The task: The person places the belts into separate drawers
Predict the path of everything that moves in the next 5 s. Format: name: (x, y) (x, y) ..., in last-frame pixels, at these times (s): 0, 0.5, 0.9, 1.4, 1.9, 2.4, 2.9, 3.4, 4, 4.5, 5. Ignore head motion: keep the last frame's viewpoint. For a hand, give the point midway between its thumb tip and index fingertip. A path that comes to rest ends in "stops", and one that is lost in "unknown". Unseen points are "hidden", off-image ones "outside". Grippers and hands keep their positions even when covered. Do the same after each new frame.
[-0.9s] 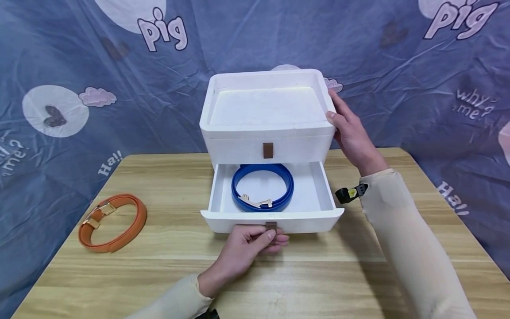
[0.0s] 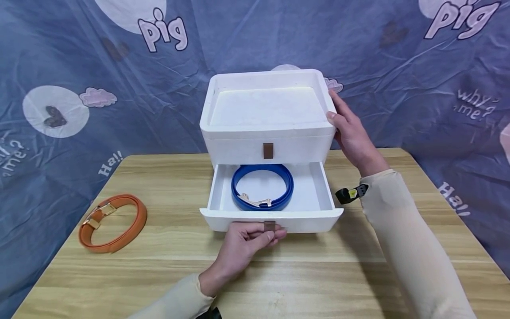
white middle drawer with brown tab: (270, 214) (271, 213) (271, 209) (271, 207) (270, 206) (270, 203) (270, 201) (269, 201) (270, 199) stops
left hand: (284, 234) (284, 231) (284, 227) (283, 224) (283, 223) (283, 220) (283, 219) (282, 217) (282, 216) (281, 213) (282, 210)

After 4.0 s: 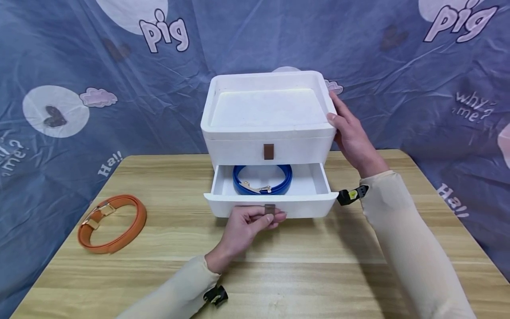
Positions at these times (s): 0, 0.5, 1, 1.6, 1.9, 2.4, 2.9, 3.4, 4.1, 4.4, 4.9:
white middle drawer with brown tab: (270, 200) (269, 198) (270, 196) (270, 196) (271, 195) (270, 193) (270, 192) (269, 191) stops
left hand: (283, 217) (282, 214) (282, 211) (283, 210) (283, 209) (283, 207) (281, 207) (282, 205) stops

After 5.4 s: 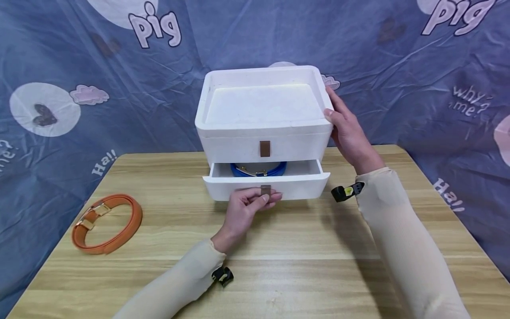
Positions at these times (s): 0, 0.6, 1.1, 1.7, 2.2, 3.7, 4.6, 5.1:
white middle drawer with brown tab: (266, 184) (266, 182) (265, 181) (265, 179) (265, 178) (265, 175) stops
left hand: (277, 197) (278, 194) (277, 191) (276, 188) (276, 187) (276, 183) stops

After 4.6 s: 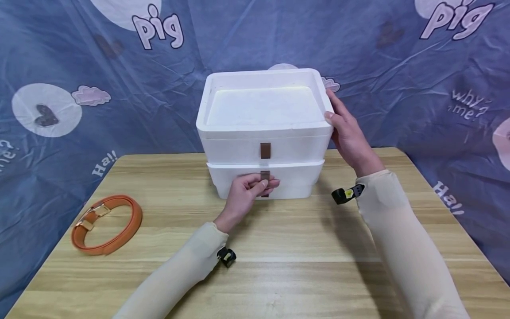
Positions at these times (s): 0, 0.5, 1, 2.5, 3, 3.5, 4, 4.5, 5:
left hand: (276, 181) (276, 180) (276, 178) (265, 194) (266, 199) (268, 196) (272, 197) stops

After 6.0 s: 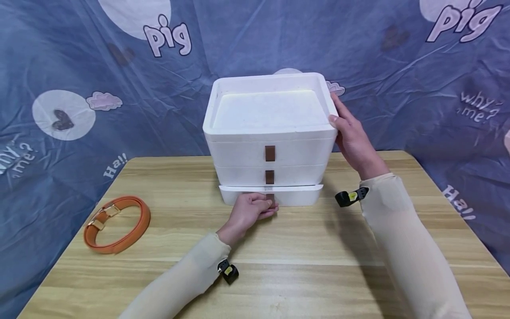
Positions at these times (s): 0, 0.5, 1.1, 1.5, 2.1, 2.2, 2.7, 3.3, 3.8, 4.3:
left hand: (277, 204) (277, 206) (278, 207) (277, 209) (276, 211) (276, 211) (276, 211) (275, 211) stops

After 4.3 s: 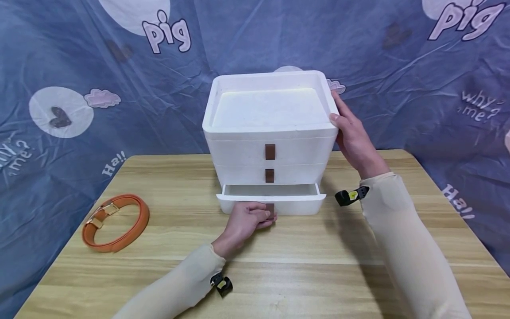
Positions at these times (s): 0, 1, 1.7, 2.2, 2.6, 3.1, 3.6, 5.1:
white bottom drawer with brown tab: (271, 203) (271, 205) (271, 207) (271, 208) (271, 209) (271, 211) (271, 212) (272, 218)
left hand: (275, 214) (276, 218) (275, 221) (275, 223) (275, 224) (276, 227) (277, 230) (278, 237)

